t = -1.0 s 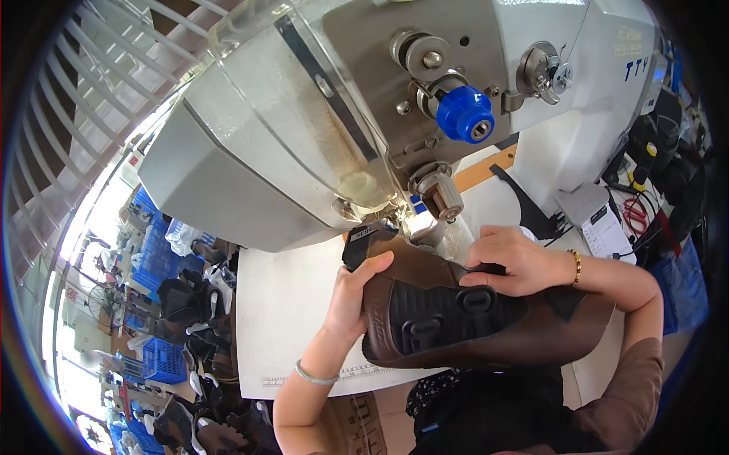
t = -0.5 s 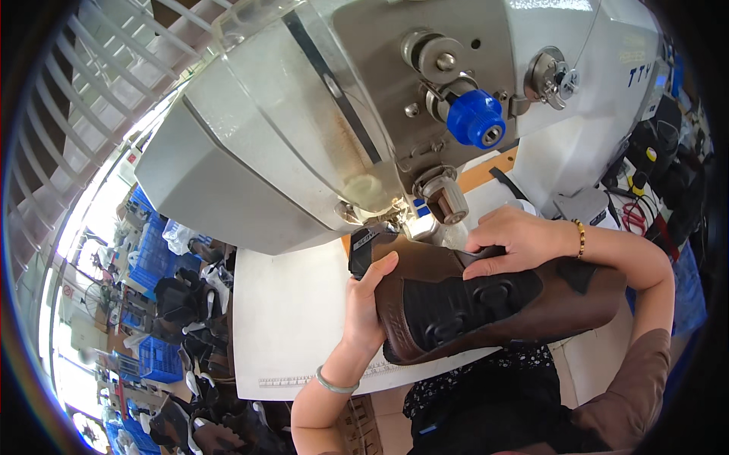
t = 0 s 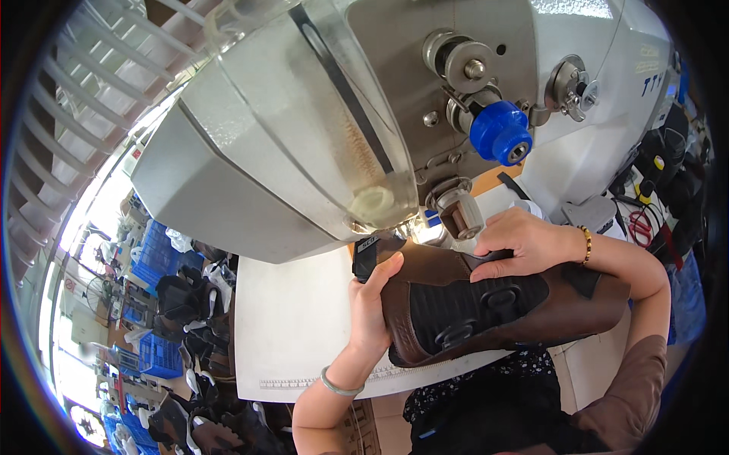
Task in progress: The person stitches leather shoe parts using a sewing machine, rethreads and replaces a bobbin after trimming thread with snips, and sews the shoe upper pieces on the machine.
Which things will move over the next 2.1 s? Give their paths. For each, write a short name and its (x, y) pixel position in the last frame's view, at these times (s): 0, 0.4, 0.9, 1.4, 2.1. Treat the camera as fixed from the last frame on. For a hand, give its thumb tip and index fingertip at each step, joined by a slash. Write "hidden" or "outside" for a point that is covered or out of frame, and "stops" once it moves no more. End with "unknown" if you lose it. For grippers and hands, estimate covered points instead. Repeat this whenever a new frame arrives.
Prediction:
brown leather boot upper with black ribbed panel: (497, 301) (493, 296) (478, 311) (450, 332) (422, 339)
left hand: (397, 259)/(403, 252) (391, 252)/(399, 247) (443, 346)/(364, 293) (439, 333)/(354, 300) (390, 346)/(302, 307)
right hand: (478, 283)/(490, 260) (474, 277)/(484, 254) (463, 281)/(475, 269) (443, 296)/(453, 288) (423, 304)/(442, 303)

